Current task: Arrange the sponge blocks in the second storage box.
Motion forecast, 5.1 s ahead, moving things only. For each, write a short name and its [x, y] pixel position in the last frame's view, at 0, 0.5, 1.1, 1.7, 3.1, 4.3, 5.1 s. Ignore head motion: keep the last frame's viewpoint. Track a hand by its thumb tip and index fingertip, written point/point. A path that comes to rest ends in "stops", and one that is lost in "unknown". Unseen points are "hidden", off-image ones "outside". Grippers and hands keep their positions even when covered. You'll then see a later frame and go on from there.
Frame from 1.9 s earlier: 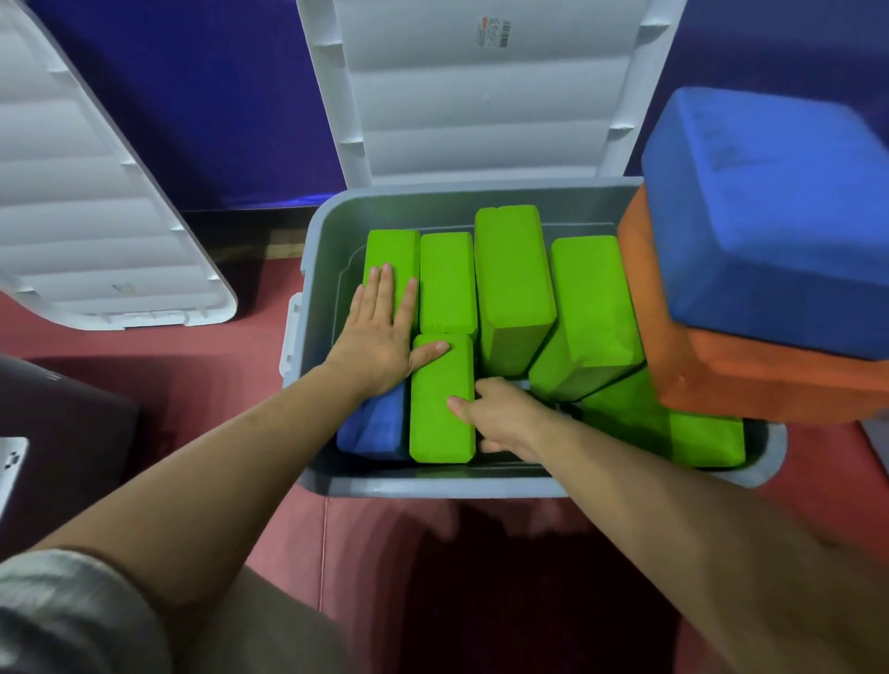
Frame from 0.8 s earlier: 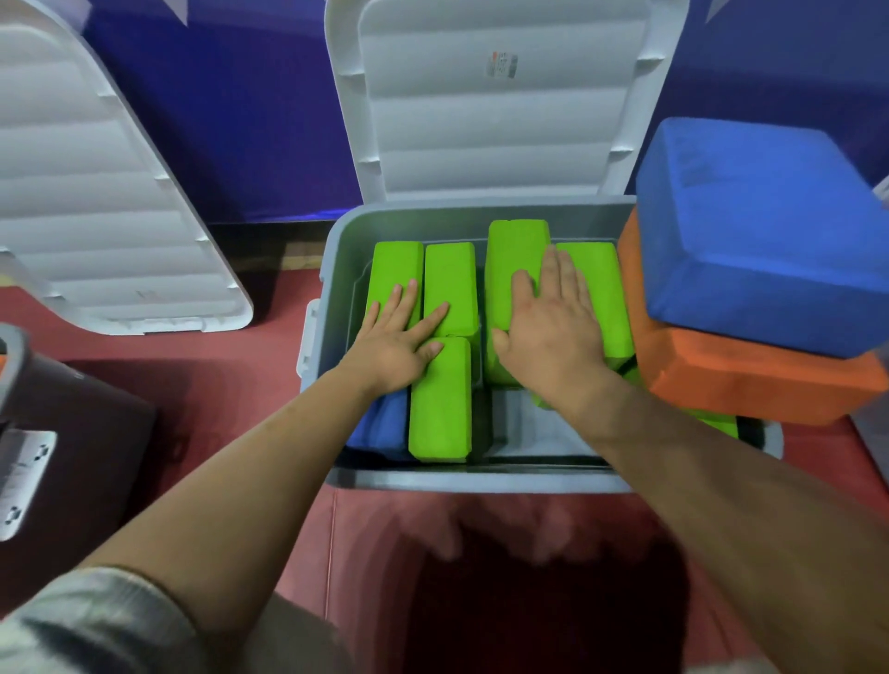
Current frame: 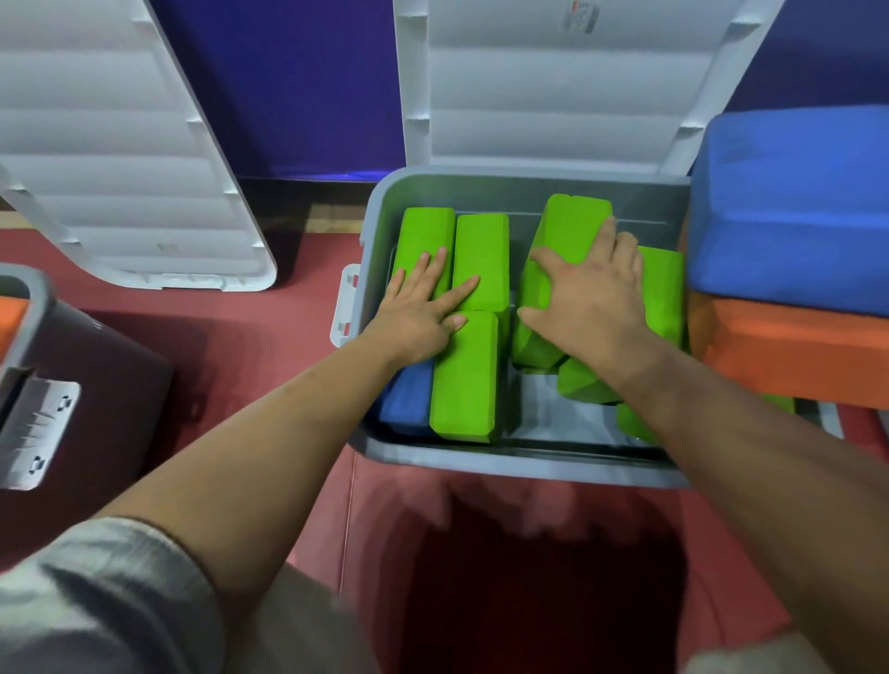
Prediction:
blue sponge block: [803, 208] [803, 208] [803, 208] [803, 208] [462, 155] [360, 134] [379, 156]
orange sponge block: [785, 345] [785, 345] [785, 345] [785, 345] [555, 148] [411, 205] [433, 201]
green sponge block: [560, 275] [557, 335] [552, 374] stops
green sponge block: [646, 313] [646, 313] [646, 313] [646, 313] [646, 313] [646, 313] [647, 341]
left hand: [461, 312]/[473, 273] [461, 314]/[474, 274] [463, 314]/[474, 273] [492, 270]/[484, 252] [441, 105]/[414, 110] [466, 211]/[457, 209] [519, 256]/[502, 212]
right hand: [525, 307]/[537, 248] [519, 331]/[533, 310] [510, 343]/[544, 287] [536, 276]/[569, 250] [601, 162]/[610, 62] [547, 266]/[548, 241] [626, 281]/[646, 267]

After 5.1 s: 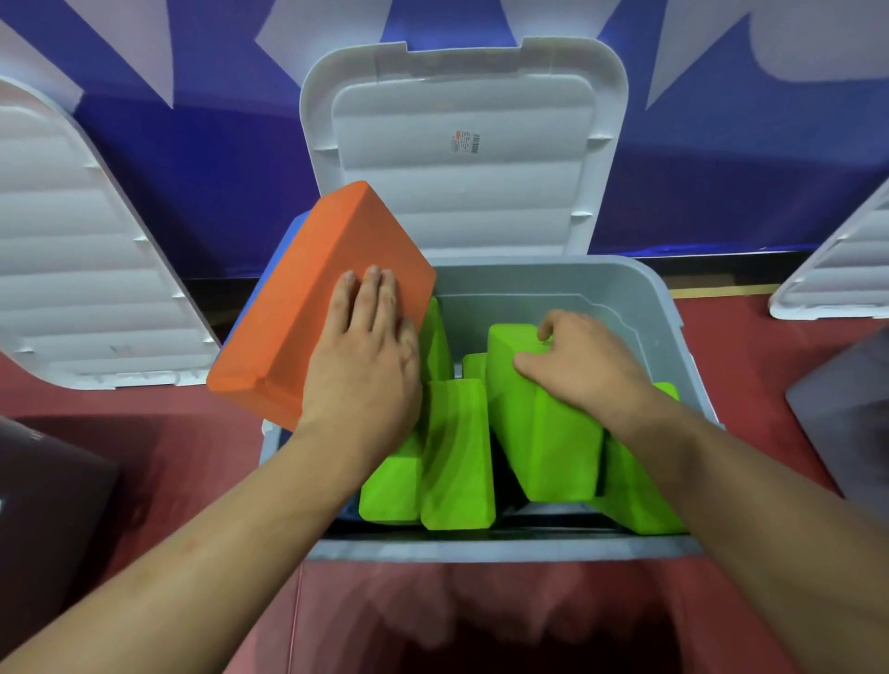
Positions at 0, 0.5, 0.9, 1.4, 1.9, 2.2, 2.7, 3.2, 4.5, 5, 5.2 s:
blue sponge block: [275, 271] [277, 294] [292, 297] [295, 282] [322, 299] stops
orange sponge block: [322, 306] [337, 313] [346, 323] [343, 316] [354, 333] stops
green sponge block: [542, 411] [531, 426] [524, 430] [542, 418] [597, 451] [558, 501] [566, 487] [557, 446] [573, 446] stops
green sponge block: [475, 367] [475, 367] [475, 367] [475, 367] [475, 367] [475, 367] [475, 367] [530, 358] [532, 368] stops
left hand: [408, 345]/[398, 306] [447, 369]/[414, 344] [429, 382]/[412, 352] [412, 367]/[407, 343] [462, 324]/[415, 297] [500, 394]/[435, 326] [489, 415]/[432, 370] [484, 408]/[447, 368] [477, 426]/[455, 367] [473, 427]/[452, 370] [472, 418]/[453, 364]
right hand: [522, 356]/[543, 341] [576, 336]/[589, 349] [464, 365]/[524, 337] [498, 373]/[541, 346] [650, 369]/[552, 348] [592, 415]/[515, 398] [540, 365]/[559, 325] [505, 378]/[522, 342] [537, 358]/[558, 347] [537, 356]/[560, 344] [547, 350]/[574, 337]

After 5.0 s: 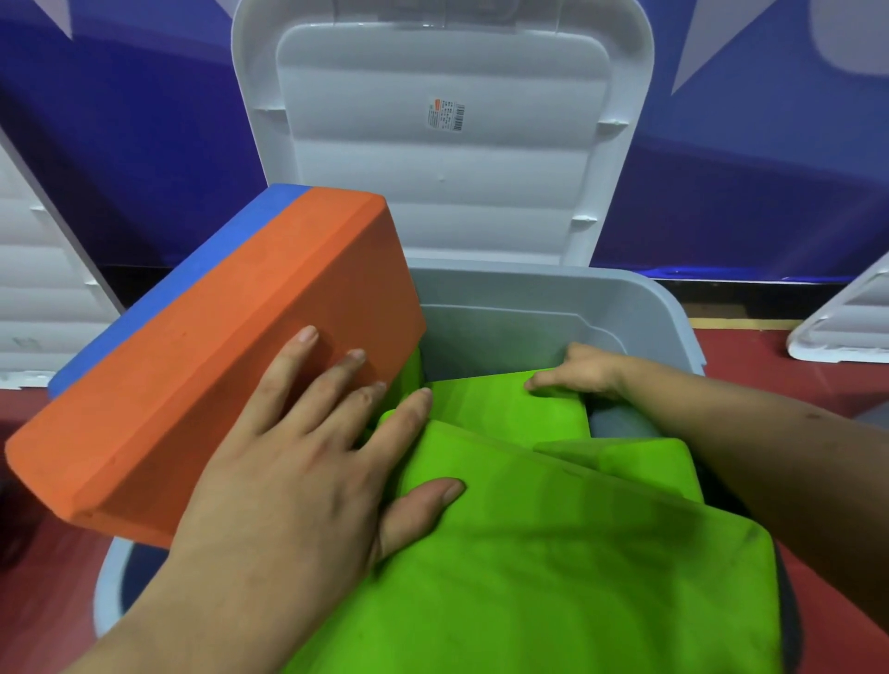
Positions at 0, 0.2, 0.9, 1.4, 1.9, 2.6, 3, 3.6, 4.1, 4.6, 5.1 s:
orange sponge block: [229, 359] [229, 359] [229, 359] [229, 359] [257, 388] [320, 402] [303, 401] [296, 395] stops
green sponge block: [556, 563] [552, 559] [543, 565] [539, 564] [539, 572] [563, 533] [600, 303] [585, 375] [577, 442] [542, 516] [512, 521]
green sponge block: [507, 407] [503, 401] [499, 378] [503, 353] [479, 367] [481, 397] stops
left hand: [419, 490]/[400, 404] [419, 478]/[402, 396] [449, 468]/[404, 402] [436, 477]/[392, 443] [426, 482]/[398, 456] [323, 426]/[285, 354] [331, 403]/[295, 342] [440, 508]/[449, 454] [412, 540]/[422, 477] [414, 531]/[426, 472] [414, 541]/[427, 477]
right hand: [522, 386]/[550, 372] [534, 380]/[567, 366] [545, 391]/[555, 323] [512, 369]/[515, 261] [460, 335]/[486, 299] [486, 458]/[543, 455] [604, 269]/[699, 238] [585, 382]/[769, 199] [616, 372]/[738, 337] [521, 543]/[615, 455] [478, 563]/[539, 535]

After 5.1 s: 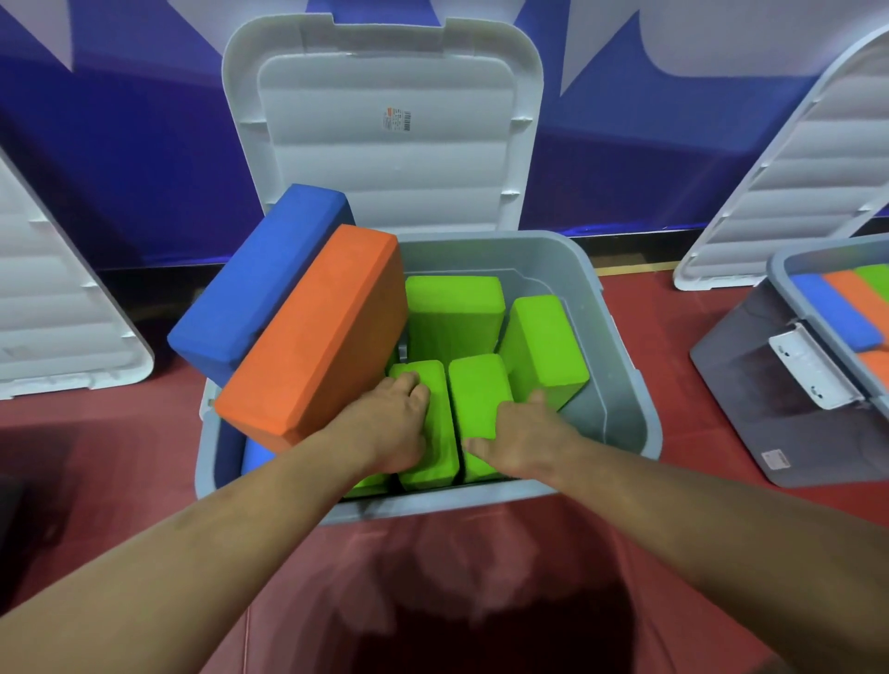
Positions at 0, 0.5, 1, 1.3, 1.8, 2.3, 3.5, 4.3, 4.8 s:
orange sponge block: [314, 336] [314, 336] [314, 336] [314, 336] [314, 336] [358, 343] [571, 233] [547, 267] [547, 272]
green sponge block: [543, 350] [543, 350] [540, 358] [540, 409] stops
green sponge block: [454, 315] [454, 315] [454, 315] [454, 315] [454, 315] [454, 315] [468, 322] [469, 314] [476, 311]
left hand: [418, 430]/[419, 391] [419, 420]/[459, 369] [414, 421]/[471, 389] [428, 417]/[472, 385] [480, 404]/[486, 369] [375, 336]/[346, 267] [444, 324]/[449, 276] [430, 319]/[466, 279] [491, 295]/[468, 286]
right hand: [464, 436]/[503, 418] [471, 420]/[494, 386] [520, 363]/[570, 315] [513, 423]/[539, 336] [515, 370]/[542, 325] [452, 324]/[466, 319] [589, 217]/[638, 146] [540, 252]/[595, 188] [542, 262]/[597, 198]

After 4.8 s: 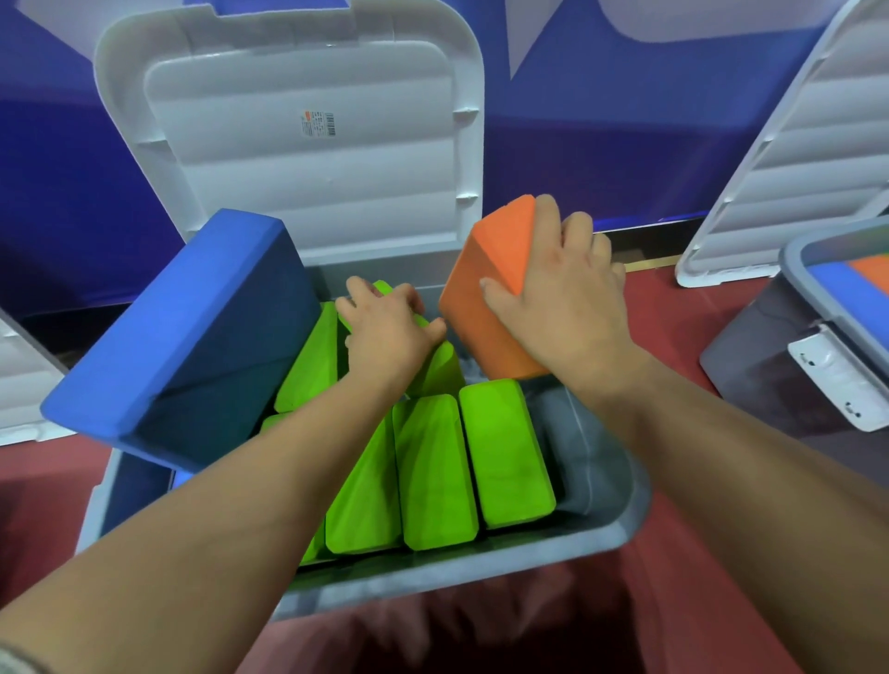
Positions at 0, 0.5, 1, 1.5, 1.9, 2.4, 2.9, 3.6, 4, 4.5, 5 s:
blue sponge block: [192, 341] [192, 341] [192, 341] [192, 341] [192, 341] [192, 341] [192, 341] [192, 341] [227, 309] [436, 269] [510, 245]
orange sponge block: [497, 289] [501, 292] [502, 294] [503, 296] [472, 262] [447, 306] [426, 320] [422, 319] [427, 338] stops
green sponge block: [414, 343] [405, 343] [413, 327] [369, 326] [363, 331] [366, 340] stops
left hand: [443, 318]/[418, 308] [436, 321]/[398, 299] [456, 340]/[443, 311] [396, 334]/[376, 300] [395, 337]/[383, 294] [369, 360]/[362, 318] [377, 366]/[370, 324] [370, 352]/[369, 306] [222, 363]/[206, 274] [419, 395]/[379, 273] [434, 477]/[411, 389]
right hand: [485, 279]/[547, 196] [486, 283]/[548, 200] [501, 274]/[569, 204] [487, 280]/[548, 205] [445, 208]/[483, 130] [424, 253]/[466, 210] [407, 290]/[443, 267] [404, 327]/[432, 289] [369, 264]/[393, 276] [462, 153]/[478, 190] [492, 136]/[542, 138]

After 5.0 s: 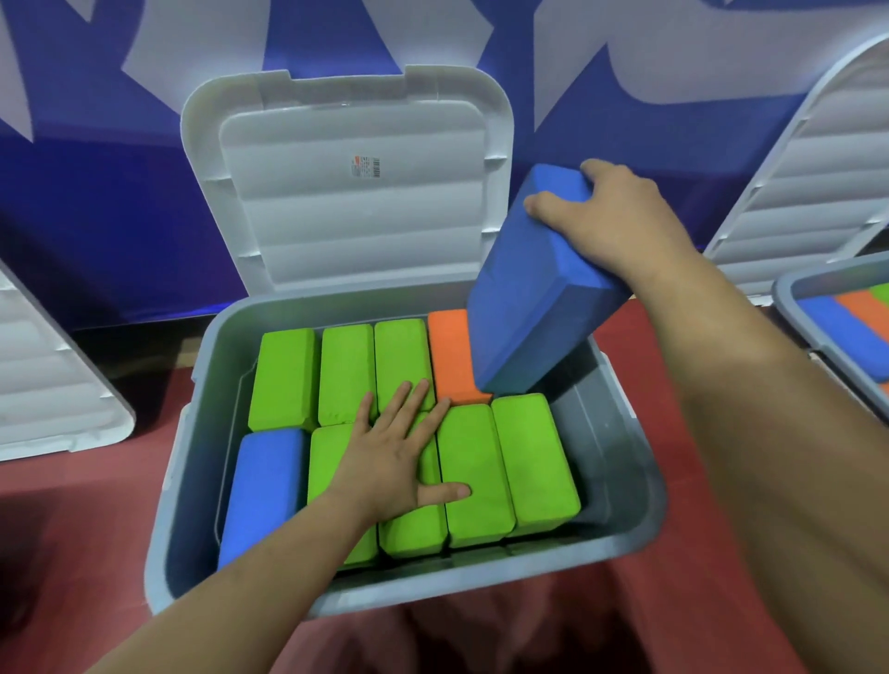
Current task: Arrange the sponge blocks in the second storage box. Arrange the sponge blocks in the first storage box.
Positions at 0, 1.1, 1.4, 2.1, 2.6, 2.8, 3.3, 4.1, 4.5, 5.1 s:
blue sponge block: [545, 281] [515, 321] [508, 346] stops
left hand: [469, 486]/[442, 406] [470, 489]/[438, 402] [469, 482]/[445, 391] [333, 406]/[312, 359] [338, 401]/[318, 359] [333, 398]/[316, 361] outside/[116, 53] unknown
right hand: [535, 192]/[572, 191] [491, 281]/[542, 245] [491, 329]/[526, 303] [477, 338]/[506, 319] [482, 380]/[499, 346] [479, 380]/[494, 350] [628, 77]/[669, 91] unknown

